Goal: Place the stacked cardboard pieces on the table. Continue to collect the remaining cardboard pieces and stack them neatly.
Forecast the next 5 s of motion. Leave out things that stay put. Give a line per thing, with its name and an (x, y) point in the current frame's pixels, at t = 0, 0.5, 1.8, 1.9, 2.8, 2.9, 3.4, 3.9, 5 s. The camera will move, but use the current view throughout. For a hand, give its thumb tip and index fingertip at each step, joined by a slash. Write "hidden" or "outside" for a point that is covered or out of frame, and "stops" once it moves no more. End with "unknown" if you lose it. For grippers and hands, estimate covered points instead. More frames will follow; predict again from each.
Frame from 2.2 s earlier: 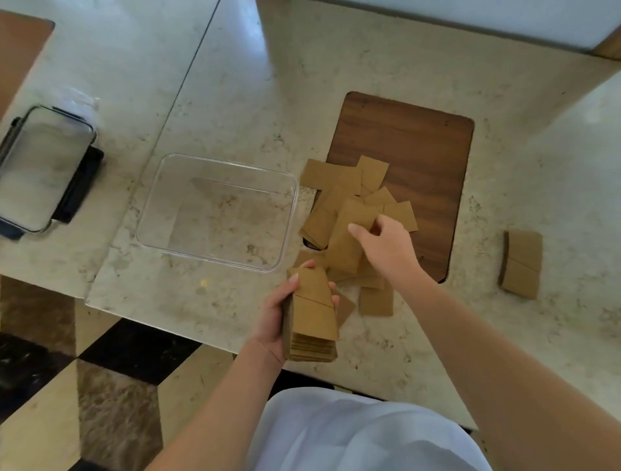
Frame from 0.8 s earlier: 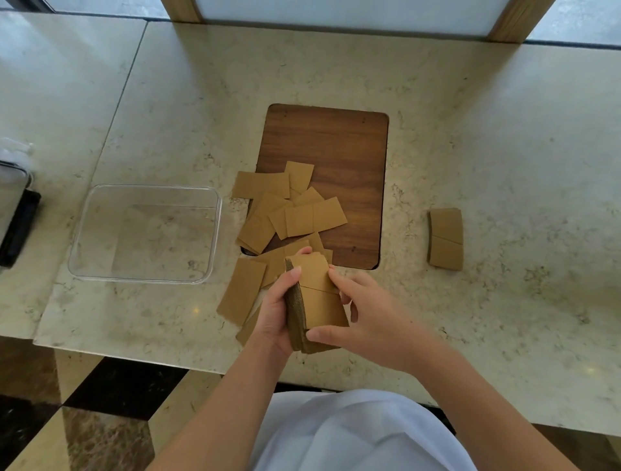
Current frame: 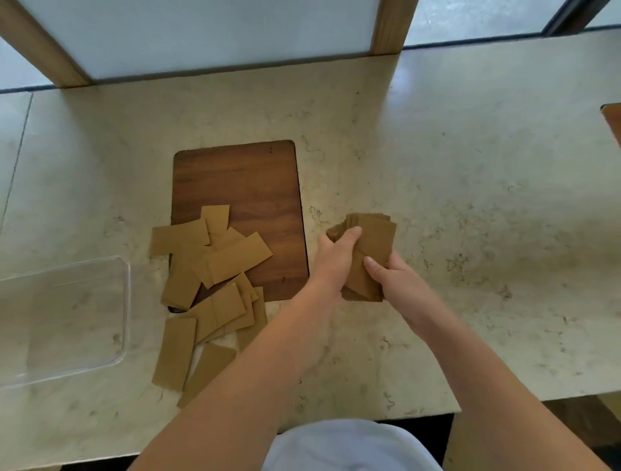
thick stack of brown cardboard sleeves: (367, 254) (367, 232) (374, 242) (374, 244) (370, 243) (372, 242) (379, 240) stops
left hand: (359, 227)/(341, 234) (363, 212)/(347, 215) (360, 207)/(358, 221) (357, 198)/(342, 206) (374, 189)/(379, 211) (363, 182)/(372, 196) (199, 323)/(213, 340) (209, 328)/(219, 339) (135, 398)/(164, 392)
right hand: (364, 254)/(366, 237) (372, 237)/(373, 221) (360, 268)/(394, 213) (369, 289)/(394, 211) (371, 273)/(381, 207) (372, 278)/(388, 207) (261, 303)/(269, 282) (216, 307)/(228, 301) (167, 351)/(184, 327)

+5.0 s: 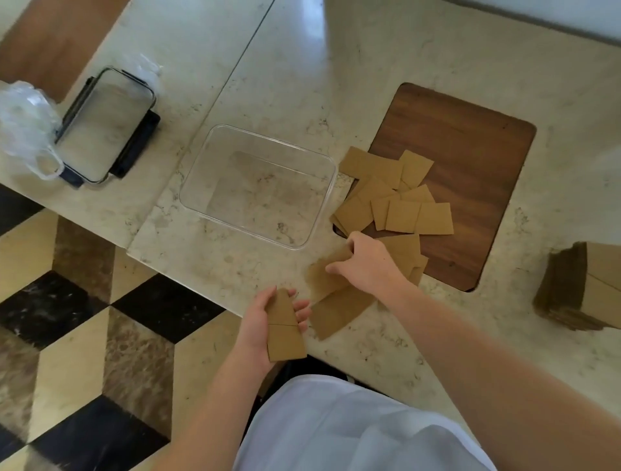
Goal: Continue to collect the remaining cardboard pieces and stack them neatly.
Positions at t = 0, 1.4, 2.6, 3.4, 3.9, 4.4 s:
stack of brown cardboard sleeves: (283, 326) (292, 316) (328, 331) (347, 296) (348, 293) (356, 299)
left hand: (281, 286)/(301, 296) (302, 283)/(318, 278) (329, 277)/(360, 296) (352, 262)/(361, 253) (340, 242)/(371, 250) (375, 259)/(379, 252)
right hand: (324, 265)/(346, 254) (352, 297)/(358, 300) (382, 282)/(400, 261) (382, 294)/(377, 303) (378, 271)/(396, 240) (349, 282)/(373, 281)

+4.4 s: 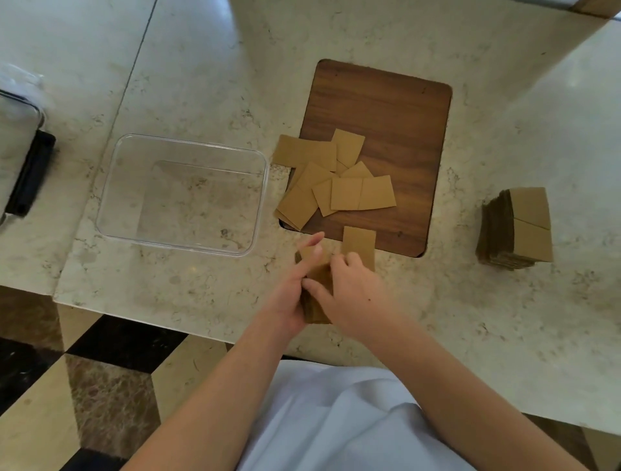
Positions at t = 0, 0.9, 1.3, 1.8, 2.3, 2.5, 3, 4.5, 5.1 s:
stack of brown cardboard sleeves: (314, 291) (313, 291) (324, 274) (320, 251) (322, 257) (333, 264) (319, 246) (298, 265) (314, 263)
brown cardboard sleeve: (363, 193) (363, 193) (363, 193) (360, 195) (367, 194) (354, 266) hidden hidden hidden
brown cardboard sleeve: (302, 197) (302, 197) (302, 197) (302, 197) (302, 197) (302, 197) (302, 197) (300, 199) (312, 248)
left hand: (324, 248)/(328, 240) (300, 246)/(327, 248) (311, 224)/(328, 230) (291, 200)/(325, 199) (314, 208)/(348, 219) (339, 203)/(376, 227) (310, 199)/(330, 204) (288, 225)/(306, 224) (297, 217)/(337, 228)
right hand: (303, 277)/(327, 269) (387, 236)/(387, 248) (378, 238)/(377, 233) (364, 205)/(377, 171) (377, 184)/(371, 180) (350, 243)/(345, 237) (336, 201)/(341, 167) (297, 199)/(323, 169) (316, 211)/(318, 203)

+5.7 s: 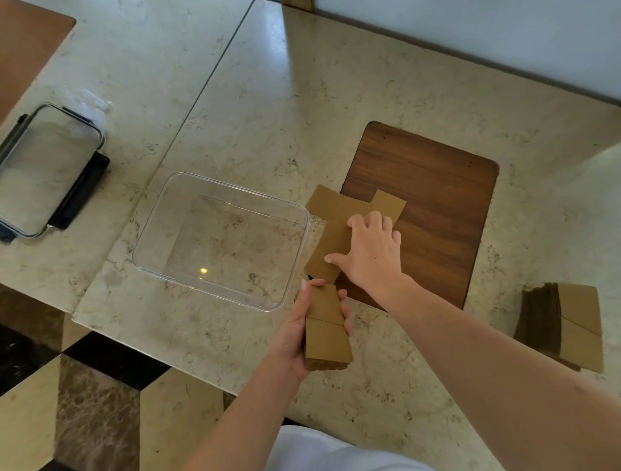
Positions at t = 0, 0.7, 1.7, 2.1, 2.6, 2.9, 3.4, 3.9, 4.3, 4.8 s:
stack of brown cardboard sleeves: (326, 327) (334, 307) (336, 297) (343, 295) (342, 311) (350, 304) (349, 284) (359, 294) (397, 324) (488, 361)
brown cardboard sleeve: (386, 207) (386, 207) (386, 207) (386, 207) (386, 207) (386, 207) (378, 219) (399, 230) (488, 265) (527, 376)
brown cardboard sleeve: (338, 207) (338, 207) (332, 210) (363, 221) (376, 292) (349, 302) hidden hidden hidden hidden
left hand: (319, 281)/(336, 284) (324, 255)/(358, 265) (352, 267)/(340, 262) (334, 246)/(351, 254) (340, 251)/(368, 267) (375, 254)/(393, 276) (368, 259)/(363, 245) (362, 246)/(375, 256) (413, 274)/(421, 285) (532, 316)/(515, 318)
right hand: (325, 255)/(351, 226) (380, 224)/(364, 227) (333, 227)/(352, 202) (369, 229)/(360, 218) (386, 298)/(388, 287) (369, 315)/(370, 295) (375, 212)/(399, 188) (410, 217)/(414, 212) (493, 239)/(501, 234) (498, 322)/(498, 292)

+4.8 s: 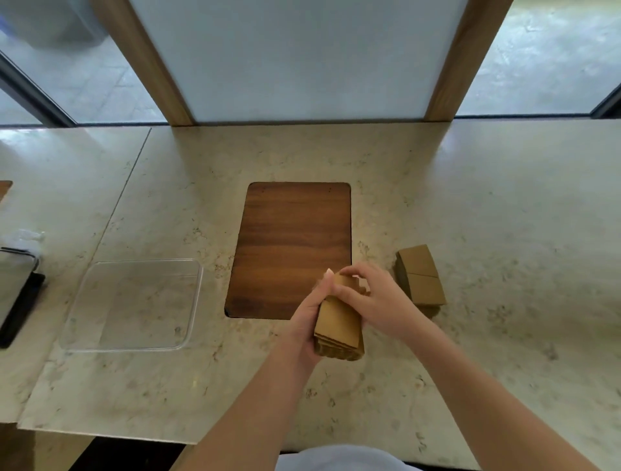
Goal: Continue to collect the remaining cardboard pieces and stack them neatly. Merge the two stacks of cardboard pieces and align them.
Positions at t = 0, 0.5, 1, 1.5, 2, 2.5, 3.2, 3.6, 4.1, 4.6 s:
thick stack of brown cardboard sleeves: (419, 279) (419, 279) (419, 279) (417, 264) (417, 264) (417, 279) (412, 283) (405, 291) (376, 310) (357, 368)
stack of brown cardboard sleeves: (340, 319) (376, 329) (420, 295) hidden hidden hidden hidden hidden hidden hidden
left hand: (340, 273)/(361, 283) (389, 274)/(402, 298) (437, 280)/(433, 271) (433, 254)/(432, 254) (423, 267)/(440, 270) (413, 238)/(388, 243) (427, 271)/(422, 264) (420, 279)/(418, 272) (379, 334)/(370, 273) (366, 397)/(337, 324)
right hand: (328, 286)/(337, 268) (373, 374)/(364, 271) (430, 290)/(415, 299) (435, 262)/(433, 268) (422, 272)/(429, 275) (454, 266)/(473, 273) (426, 274)/(414, 292) (417, 285)/(423, 303) (379, 330)/(417, 286) (373, 395)/(390, 315)

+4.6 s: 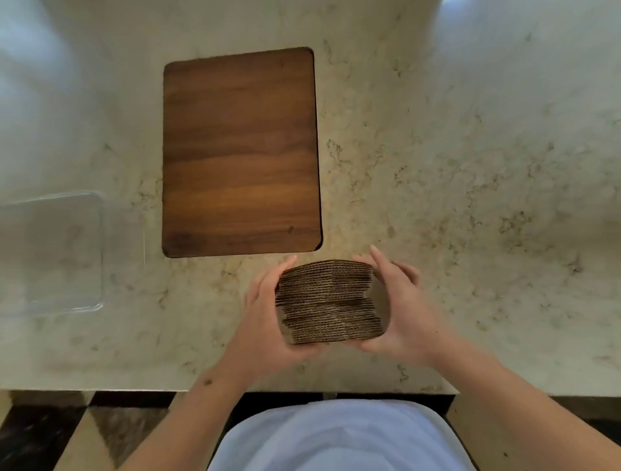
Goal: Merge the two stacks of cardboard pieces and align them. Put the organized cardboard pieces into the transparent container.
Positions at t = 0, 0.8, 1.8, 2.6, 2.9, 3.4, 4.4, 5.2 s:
thick stack of brown cardboard sleeves: (330, 302) (324, 299) (332, 301) (334, 303) (333, 303) (332, 301) (321, 275) (194, 296)
left hand: (333, 345)/(296, 260) (328, 349)/(278, 256) (333, 349)/(286, 261) (332, 335)/(290, 259) (328, 340)/(285, 257) (328, 334)/(286, 259) (312, 295)/(283, 222) (192, 302)/(179, 244)
right hand: (342, 342)/(366, 243) (336, 333)/(365, 249) (343, 347)/(368, 252) (343, 331)/(364, 247) (345, 330)/(365, 250) (342, 336)/(366, 248) (344, 329)/(343, 253) (181, 304)/(227, 278)

